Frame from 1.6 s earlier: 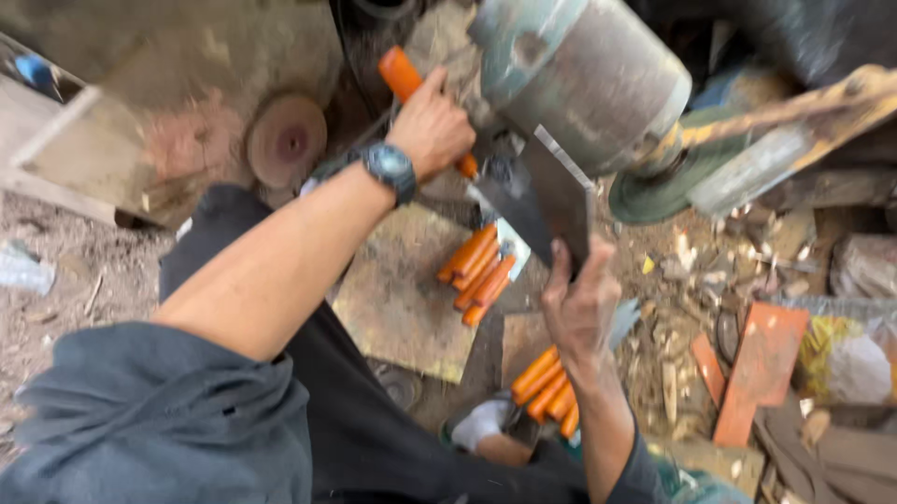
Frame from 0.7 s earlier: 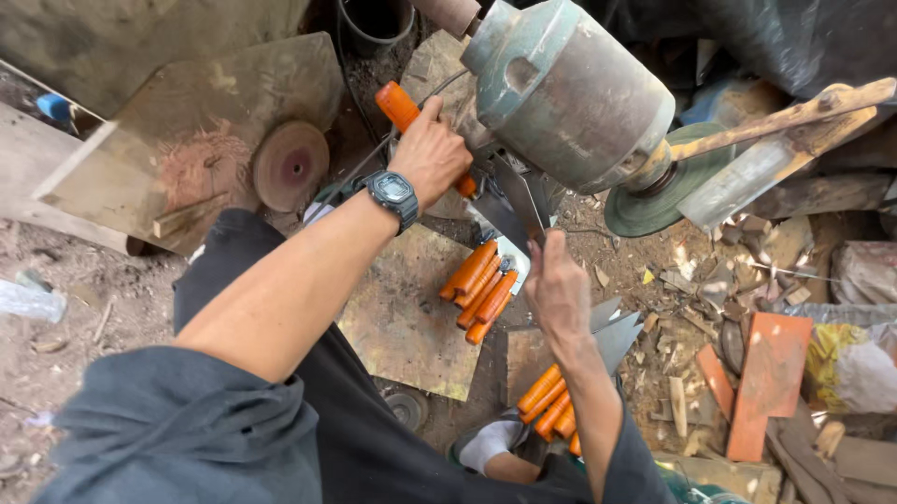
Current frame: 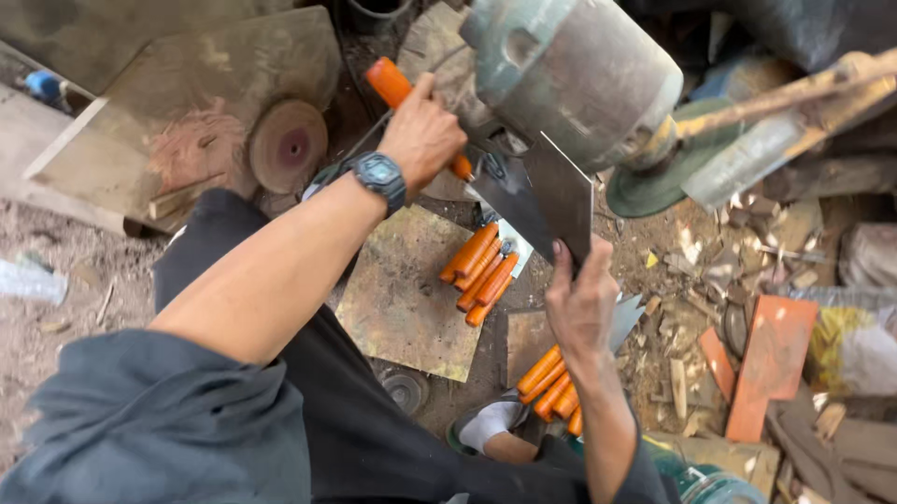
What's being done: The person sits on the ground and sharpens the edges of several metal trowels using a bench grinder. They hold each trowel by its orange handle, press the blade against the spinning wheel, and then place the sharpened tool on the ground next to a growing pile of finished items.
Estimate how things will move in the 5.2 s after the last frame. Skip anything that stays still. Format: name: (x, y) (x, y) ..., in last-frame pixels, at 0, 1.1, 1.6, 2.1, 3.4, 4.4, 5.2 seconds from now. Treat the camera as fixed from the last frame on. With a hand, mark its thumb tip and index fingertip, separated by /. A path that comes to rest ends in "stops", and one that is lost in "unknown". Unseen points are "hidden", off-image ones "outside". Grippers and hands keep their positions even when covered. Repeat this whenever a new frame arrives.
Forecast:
kite-shaped steel plate: (562, 196) (758, 430) (758, 428) (748, 407) (624, 398) (648, 381) (614, 376)
orange-handled trowel: (474, 179) (606, 357) (596, 337) stops
orange-handled trowel: (514, 253) (514, 253) (514, 253) (521, 258) (560, 302) (562, 317) (526, 324)
left hand: (453, 140)/(440, 151) (590, 388)/(587, 358) (542, 317)/(562, 297) (555, 286)/(543, 264) (562, 368)/(555, 360) (532, 352)/(534, 333) (531, 302)/(526, 297)
right hand: (561, 243)/(582, 241) (726, 456)/(738, 457) (726, 452)/(741, 455) (711, 436)/(714, 434) (581, 393)/(556, 401) (614, 398)/(601, 399) (608, 399)/(641, 407)

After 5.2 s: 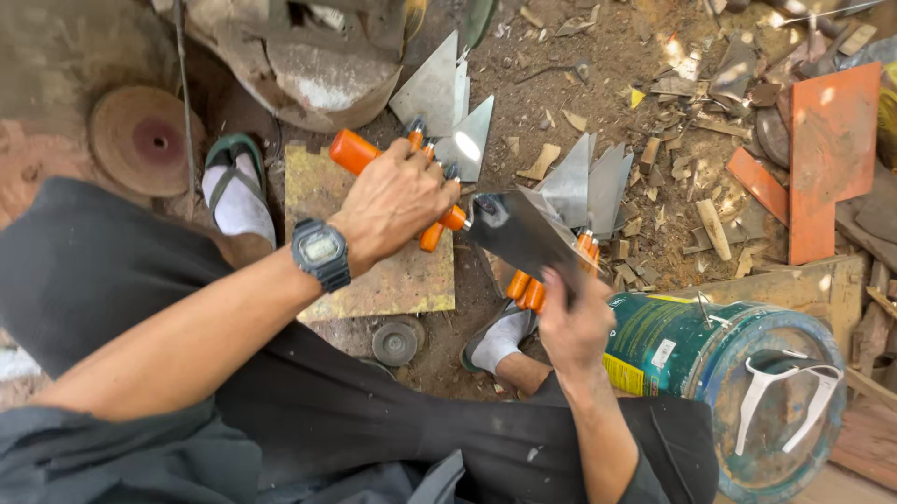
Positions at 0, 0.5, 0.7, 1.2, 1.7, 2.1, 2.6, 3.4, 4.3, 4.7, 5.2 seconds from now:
kite-shaped steel plate: (549, 241) (552, 232) (517, 234) (577, 246) (521, 241) (533, 239) (598, 237) (576, 262) (564, 248) (566, 254) (536, 252)
orange-handled trowel: (471, 221) (470, 226) (463, 229) (461, 234) (457, 233) (462, 236) (466, 236) (469, 235) (467, 244) stops
right hand: (550, 270)/(590, 264) (547, 274)/(572, 261) (532, 275)/(550, 267) (553, 275)/(571, 273) (537, 279)/(561, 271) (547, 277)/(568, 275) (581, 287)/(599, 284) (571, 288)/(586, 285) (562, 291)/(582, 289) stops

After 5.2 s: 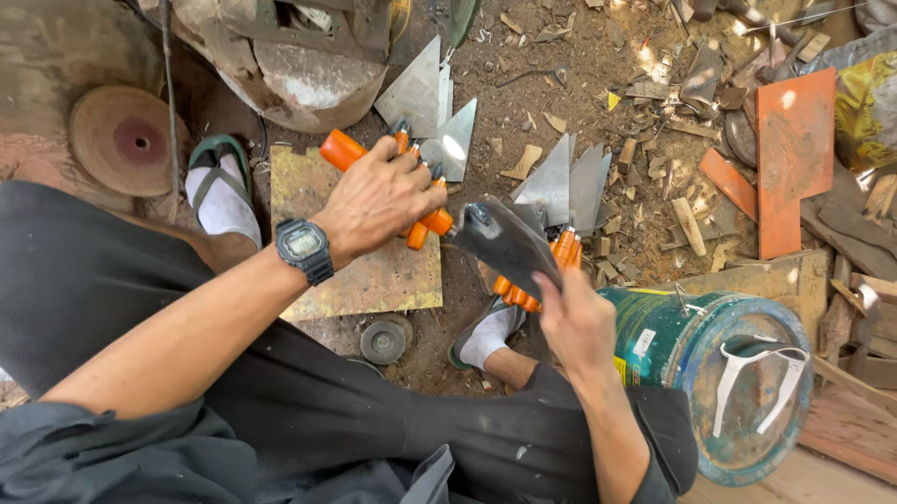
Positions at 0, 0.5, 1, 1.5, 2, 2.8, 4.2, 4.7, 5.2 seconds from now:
kite-shaped steel plate: (521, 244) (663, 199) (809, 231) (792, 230) (756, 213) (593, 246) (572, 242) (485, 229) (534, 244)
orange-handled trowel: (457, 228) (480, 227) (601, 207) (603, 220) (575, 199) stops
orange-handled trowel: (402, 127) (402, 127) (402, 127) (402, 127) (404, 130) (486, 188) (447, 170) (425, 201) (427, 211)
left hand: (420, 199)/(418, 198) (420, 203)/(426, 201) (571, 242)/(557, 206) (581, 247)/(568, 222) (429, 156)/(399, 133) (486, 254)/(475, 245) (387, 153)/(398, 152) (382, 159)/(386, 156) (390, 168)/(390, 164)
right hand: (546, 278)/(567, 280) (638, 247)/(664, 243) (764, 260)/(789, 254) (757, 265)/(776, 260) (721, 253)/(740, 245) (550, 269)/(526, 284) (544, 274)/(539, 266) (492, 271)/(511, 262) (522, 275)/(576, 260)

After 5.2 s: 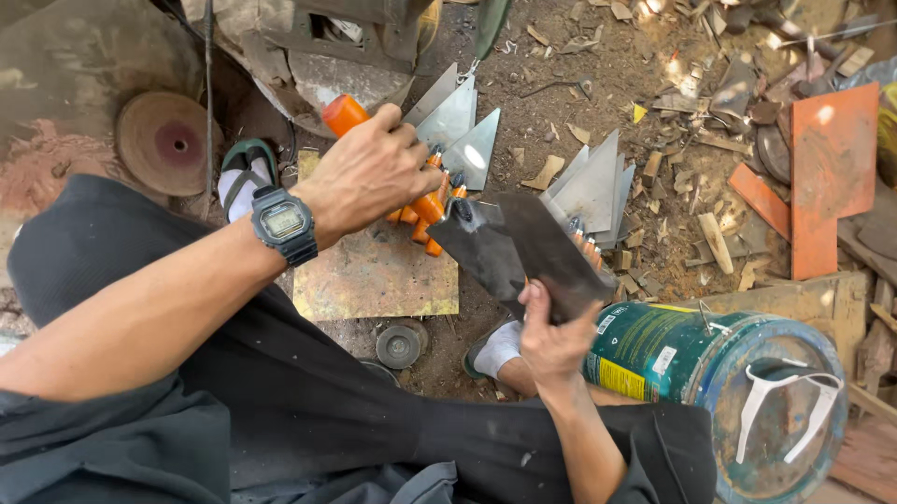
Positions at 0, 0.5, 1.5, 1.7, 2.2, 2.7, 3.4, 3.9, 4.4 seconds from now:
kite-shaped steel plate: (552, 255) (536, 230) (586, 255) (529, 230) (590, 246) (515, 240) (553, 241) (523, 253) (570, 260)
orange-handled trowel: (447, 218) (457, 227) (460, 219) (467, 218) (453, 240) (457, 242) (468, 260) (498, 264) (509, 282)
left hand: (413, 174)/(413, 171) (415, 176)/(427, 168) (412, 163)/(411, 163) (417, 163)/(416, 162) (419, 174)/(420, 170) (423, 184)/(424, 180) (424, 188)/(431, 178) (424, 192)/(433, 184) (426, 194)/(435, 189)
right hand: (539, 285)/(595, 272) (530, 285)/(552, 264) (556, 290)/(567, 282) (537, 281)/(559, 273) (568, 279)/(582, 273) (527, 289)/(546, 291) (549, 291)/(564, 290) (532, 295)/(553, 295) (560, 295)/(571, 295)

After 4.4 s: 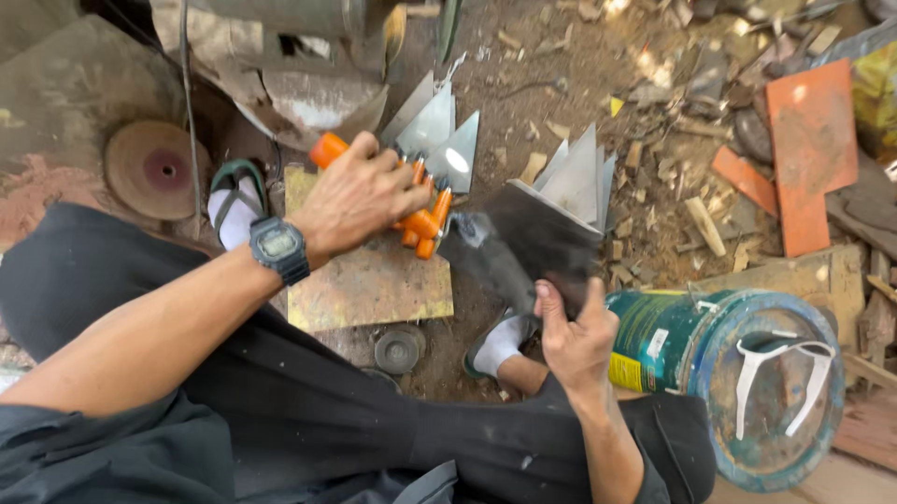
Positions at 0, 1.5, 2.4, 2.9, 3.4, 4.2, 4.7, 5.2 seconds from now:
kite-shaped steel plate: (549, 244) (844, 232) (664, 209) (637, 200) (589, 206) (529, 212) (598, 218) (511, 219)
orange-handled trowel: (447, 231) (573, 224) hidden hidden hidden hidden hidden hidden
orange-handled trowel: (446, 185) (446, 185) (449, 187) (461, 191) (484, 179) (483, 172) (492, 178) (443, 201)
left hand: (405, 192)/(413, 187) (596, 257)/(585, 226) (464, 203)/(464, 173) (484, 205)/(461, 177) (485, 232)/(475, 208) (470, 231)/(459, 208) (468, 232)/(454, 204) (392, 178)/(391, 175)
right hand: (542, 279)/(554, 278) (792, 269)/(792, 269) (627, 259)/(672, 245) (606, 269)/(661, 218) (575, 257)/(562, 251) (510, 276)/(509, 292) (554, 270)/(545, 276) (528, 272)/(546, 254)

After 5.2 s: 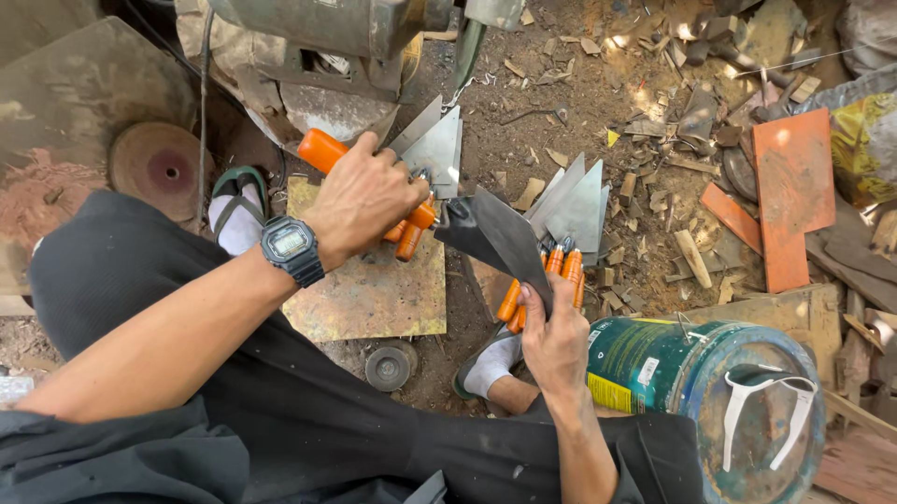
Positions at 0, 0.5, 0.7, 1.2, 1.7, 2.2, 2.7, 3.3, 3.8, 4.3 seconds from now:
kite-shaped steel plate: (512, 241) (530, 242) (552, 234) (506, 248) (545, 240) (612, 261) (617, 230) (624, 236) (673, 246) (690, 247)
orange-handled trowel: (444, 220) (425, 207) (422, 212) (427, 221) (409, 231) (439, 227) (448, 247) (495, 279) (602, 279) (638, 272)
left hand: (400, 195)/(398, 192) (414, 189)/(407, 187) (420, 193)/(410, 187) (414, 199)/(406, 194) (416, 204)/(409, 202) (413, 198)/(410, 199) (367, 259)/(353, 237) (390, 282)/(387, 275) (455, 265)/(446, 253) (469, 242)/(461, 234)
right hand: (526, 293)/(545, 277) (539, 284)/(554, 284) (542, 288)/(552, 289) (520, 294)/(538, 293) (540, 295)/(549, 296) (579, 306)/(590, 294) (587, 280)/(599, 263) (601, 286)/(602, 276) (642, 299)/(643, 285) (657, 297)/(649, 288)

